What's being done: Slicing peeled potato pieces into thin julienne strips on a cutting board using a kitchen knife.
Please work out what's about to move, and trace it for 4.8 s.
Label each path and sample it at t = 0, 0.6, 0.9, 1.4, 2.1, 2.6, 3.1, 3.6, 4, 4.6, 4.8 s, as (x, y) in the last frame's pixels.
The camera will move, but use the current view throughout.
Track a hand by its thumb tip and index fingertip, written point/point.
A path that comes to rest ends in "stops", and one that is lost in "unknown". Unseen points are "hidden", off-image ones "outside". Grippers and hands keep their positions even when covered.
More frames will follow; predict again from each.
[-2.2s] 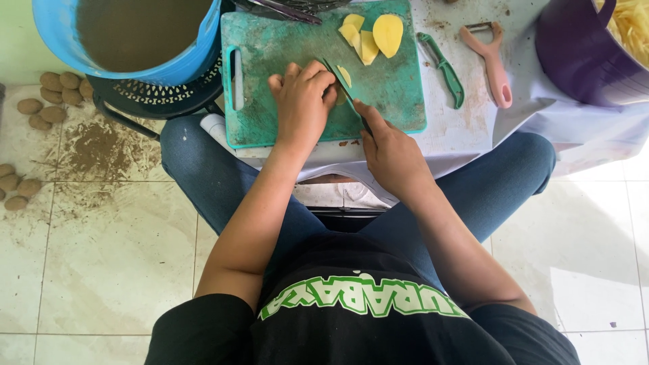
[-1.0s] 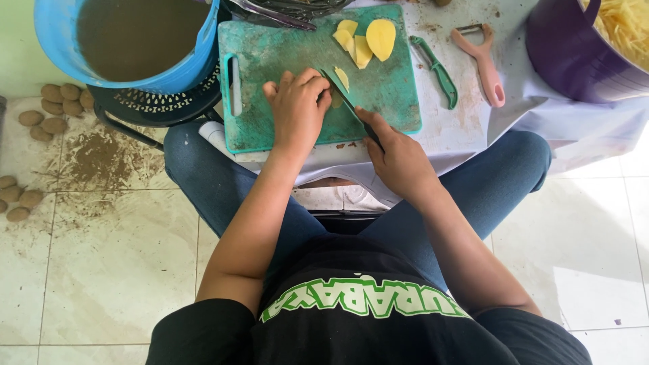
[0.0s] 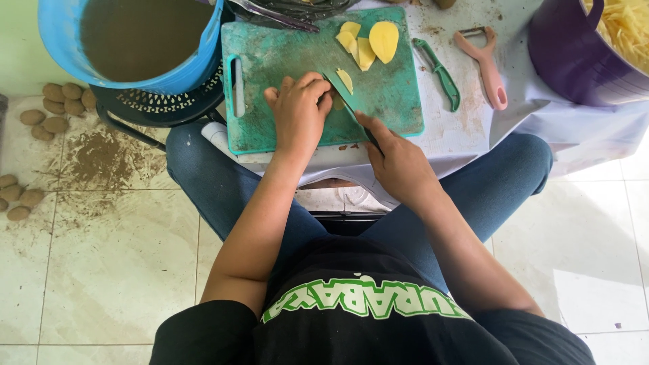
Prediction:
black-handled kitchen knife: (355, 113) (362, 118) (364, 123) (354, 114) (362, 124) (353, 116) (357, 120) (350, 114) (358, 126) (345, 110) (346, 113)
left hand: (331, 84)/(328, 92) (329, 93)/(329, 88) (329, 93)/(328, 89) (326, 96)/(328, 89) (330, 77)/(324, 93) (329, 82)/(329, 94) (325, 73)/(326, 93) (327, 96)/(329, 89) stops
right hand: (370, 144)/(359, 118) (376, 149)/(368, 116) (378, 155)/(372, 122) (368, 144)/(359, 113) (375, 150)/(368, 124) (363, 144)/(356, 114) (367, 149)/(360, 118) (361, 146)/(355, 112) (371, 163)/(365, 130) (357, 143)/(350, 109) (360, 151)/(353, 116)

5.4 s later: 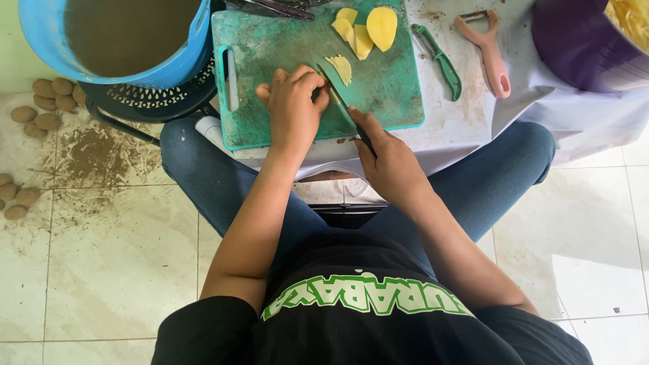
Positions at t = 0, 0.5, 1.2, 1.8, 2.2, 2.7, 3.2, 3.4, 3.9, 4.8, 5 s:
black-handled kitchen knife: (349, 112) (352, 118) (343, 103) (352, 115) (343, 105) (351, 112) (343, 108) (349, 113) (359, 102) (403, 108) (414, 90)
right hand: (360, 145)/(353, 110) (364, 151)/(356, 116) (358, 139)/(349, 104) (361, 144)/(353, 111) (355, 136)/(346, 103) (363, 141)/(356, 108) (357, 136)/(346, 106) (361, 143)/(351, 113) (365, 132)/(358, 101) (418, 120)/(406, 101) (426, 96)/(409, 82)

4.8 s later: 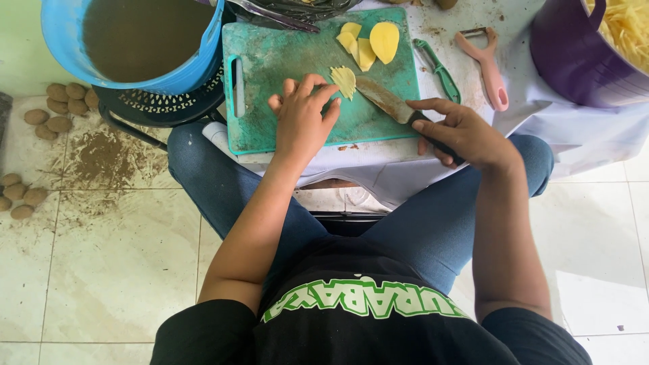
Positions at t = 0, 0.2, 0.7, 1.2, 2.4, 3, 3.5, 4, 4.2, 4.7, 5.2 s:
black-handled kitchen knife: (406, 115) (417, 97) (406, 86) (607, 32) (445, 121) (409, 132) (409, 131) (410, 130) (408, 131) (400, 121) (408, 119)
flat-edged yellow potato slice: (365, 55) (365, 55) (365, 55) (365, 55) (365, 55) (362, 56) (364, 58) (358, 46) (349, 58) (350, 69) (341, 36)
thin pale potato slice: hidden hidden hidden hidden hidden hidden hidden hidden hidden (361, 62) (359, 75)
left hand: (338, 98)/(335, 93) (335, 101)/(336, 93) (333, 102)/(335, 91) (335, 103)/(332, 105) (337, 103)/(335, 104) (369, 68)/(355, 50) (361, 66)/(353, 59) (347, 53)/(343, 57) (341, 58)/(337, 60) (343, 63)/(339, 69) (331, 35)/(330, 37)
right hand: (421, 126)/(409, 107) (429, 103)/(412, 89) (419, 82)/(403, 79) (621, 20)/outside (468, 135)/(461, 109) (426, 145)/(420, 129) (425, 145)/(419, 129) (424, 145)/(419, 129) (422, 145)/(418, 129) (413, 139)/(411, 122) (416, 139)/(417, 121)

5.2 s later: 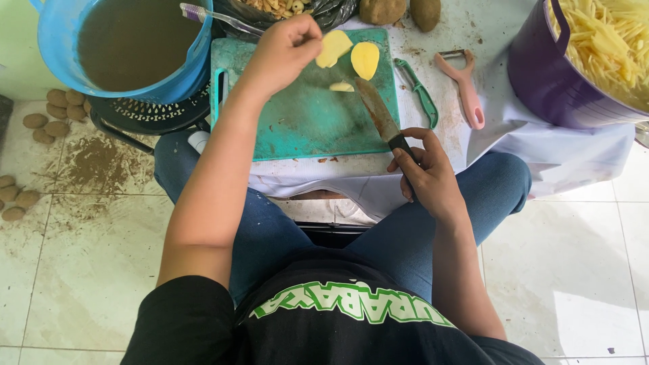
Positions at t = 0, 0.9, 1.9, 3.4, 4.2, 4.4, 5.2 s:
black-handled kitchen knife: (390, 133) (372, 138) (333, 125) (343, 127) (348, 135) (342, 133) (339, 133)
flat-edged yellow potato slice: (328, 51) (322, 117) hidden (320, 106) (323, 111) stops
left hand: (318, 50)/(317, 51) (307, 94)/(308, 86) (329, 125)/(323, 121) (332, 122)/(324, 117) (325, 115)/(323, 116) stops
right hand: (397, 152)/(399, 135) (385, 160)/(384, 137) (348, 155)/(339, 125) (355, 159)/(346, 126) (359, 166)/(350, 134) (354, 164)/(345, 132) (351, 165)/(342, 132)

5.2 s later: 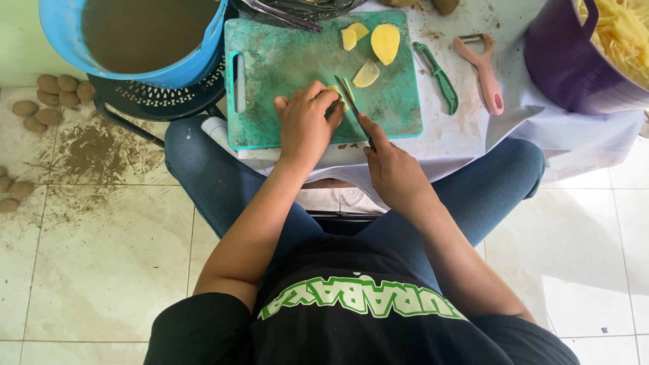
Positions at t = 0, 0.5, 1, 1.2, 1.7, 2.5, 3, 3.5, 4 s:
black-handled kitchen knife: (359, 117) (353, 109) (356, 113) (350, 108) (367, 116) (364, 119) (351, 106) (360, 114) (354, 115)

